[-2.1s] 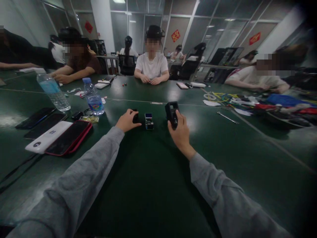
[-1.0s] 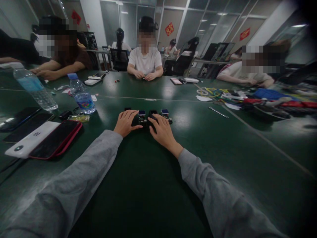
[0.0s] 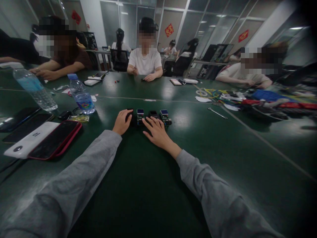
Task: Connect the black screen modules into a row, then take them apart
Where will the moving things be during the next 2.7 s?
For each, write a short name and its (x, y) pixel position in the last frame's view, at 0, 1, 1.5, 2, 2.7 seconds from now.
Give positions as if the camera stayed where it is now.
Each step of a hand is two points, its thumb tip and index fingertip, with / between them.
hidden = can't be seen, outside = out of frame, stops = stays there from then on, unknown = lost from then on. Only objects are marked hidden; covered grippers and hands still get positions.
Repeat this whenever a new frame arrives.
screen module with exposed circuit board: (165, 117) (165, 117) (165, 117) (164, 117) (197, 139)
left hand: (131, 115)/(133, 111) (139, 125)/(142, 119) (133, 117)/(134, 112) (131, 115)/(133, 112) (123, 111)/(119, 118)
right hand: (145, 132)/(143, 120) (151, 126)/(150, 116) (163, 122)/(165, 113) (162, 123)/(163, 114) (197, 147)/(198, 136)

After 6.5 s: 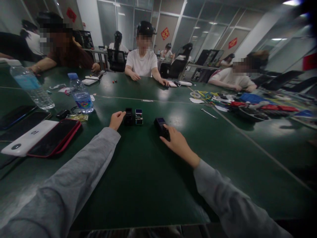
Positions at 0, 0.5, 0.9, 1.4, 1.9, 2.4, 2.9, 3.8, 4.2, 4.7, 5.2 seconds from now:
black module casing: (162, 129) (151, 115) stops
left hand: (125, 112)/(122, 118) (129, 114)/(123, 119) (130, 115)/(124, 120) stops
right hand: (161, 136)/(164, 125) (150, 122)/(153, 114) (151, 123)/(154, 114) (151, 123)/(154, 115) (151, 124)/(154, 115) (151, 121)/(155, 110) (139, 131)/(136, 120) (139, 130)/(137, 120) (139, 130)/(137, 120) (141, 128)/(142, 114) (141, 129)/(138, 119)

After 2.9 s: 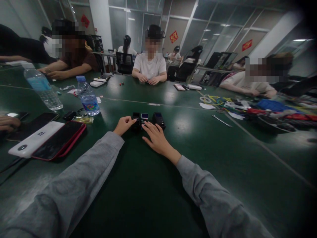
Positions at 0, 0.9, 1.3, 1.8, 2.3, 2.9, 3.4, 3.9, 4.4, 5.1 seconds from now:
black module casing: (136, 121) (136, 121) (136, 121) (136, 121) (136, 122) (136, 122) (136, 121) (136, 124) (138, 128) (138, 136)
screen module with exposed circuit board: (145, 120) (145, 121) (145, 121) (145, 121) (145, 121) (145, 121) (146, 121) (146, 122) (146, 121) (150, 131)
left hand: (136, 120)/(129, 124) (137, 120)/(129, 124) (137, 121)/(129, 124) (137, 121)/(129, 124) (137, 121)/(129, 125) (137, 120)/(129, 124) (135, 120)/(133, 113) (135, 121)/(134, 113) (137, 121)/(136, 117) (139, 125)/(139, 122)
right hand: (144, 137)/(142, 125) (144, 136)/(143, 125) (144, 136)/(142, 125) (146, 134)/(148, 120) (146, 135)/(143, 124) (146, 135)/(144, 124) (147, 134)/(144, 125) (158, 126)/(160, 116) (148, 133)/(146, 123) (149, 134)/(151, 127)

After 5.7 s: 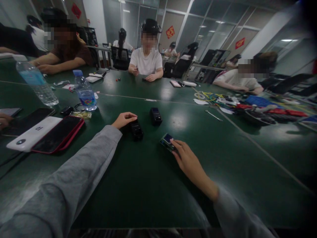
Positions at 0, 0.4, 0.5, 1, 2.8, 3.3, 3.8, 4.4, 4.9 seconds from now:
black module casing: (136, 130) (136, 129) (137, 130) (137, 129) hidden (197, 167) (140, 120) (143, 117) (144, 116)
screen module with exposed circuit board: (169, 143) (206, 156) (218, 161) (301, 191) hidden hidden hidden hidden hidden
left hand: (137, 119)/(136, 117) (137, 119)/(136, 117) (137, 119)/(136, 117) (137, 118)/(137, 118) (136, 116)/(137, 120) (136, 117)/(137, 120) (133, 112)/(135, 114) (141, 112)/(139, 112) (143, 111)/(142, 111)

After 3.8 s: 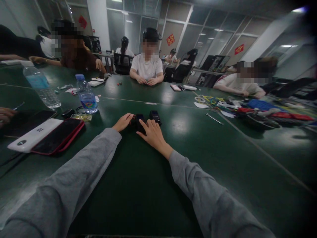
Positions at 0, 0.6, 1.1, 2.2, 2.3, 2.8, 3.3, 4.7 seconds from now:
black module casing: (140, 123) (142, 120) (143, 119) (145, 116) (144, 116) (145, 118) (145, 121) (145, 113)
left hand: (133, 115)/(135, 116) (141, 114)/(139, 115) (142, 114)/(141, 114) (143, 118)/(142, 109) (143, 118)/(141, 110) (142, 115)/(142, 110) (148, 128)/(148, 115) (149, 123)/(150, 111)
right hand: (138, 132)/(140, 120) (141, 129)/(141, 123) (141, 129)/(141, 123) (145, 127)/(143, 121) (145, 127)/(143, 121) (146, 126)/(144, 119) (152, 124)/(155, 115) (153, 126)/(155, 115)

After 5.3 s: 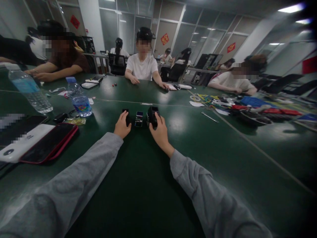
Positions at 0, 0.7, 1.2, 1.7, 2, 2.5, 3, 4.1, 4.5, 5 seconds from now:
black module casing: (154, 116) (160, 121) stops
left hand: (130, 124)/(129, 112) (138, 127)/(141, 121) (130, 119)/(132, 115) (129, 119)/(131, 116) (130, 119)/(132, 116) (139, 127)/(141, 120) (138, 123)/(137, 116) (131, 119)/(131, 114) (139, 125)/(137, 116) (131, 117)/(131, 114)
right hand: (152, 124)/(156, 113) (159, 127)/(162, 118) (153, 128)/(151, 121) (153, 127)/(151, 120) (153, 128)/(151, 120) (152, 128)/(150, 120) (153, 128)/(152, 119) (159, 128)/(158, 117) (159, 126)/(156, 117) (160, 126)/(160, 118)

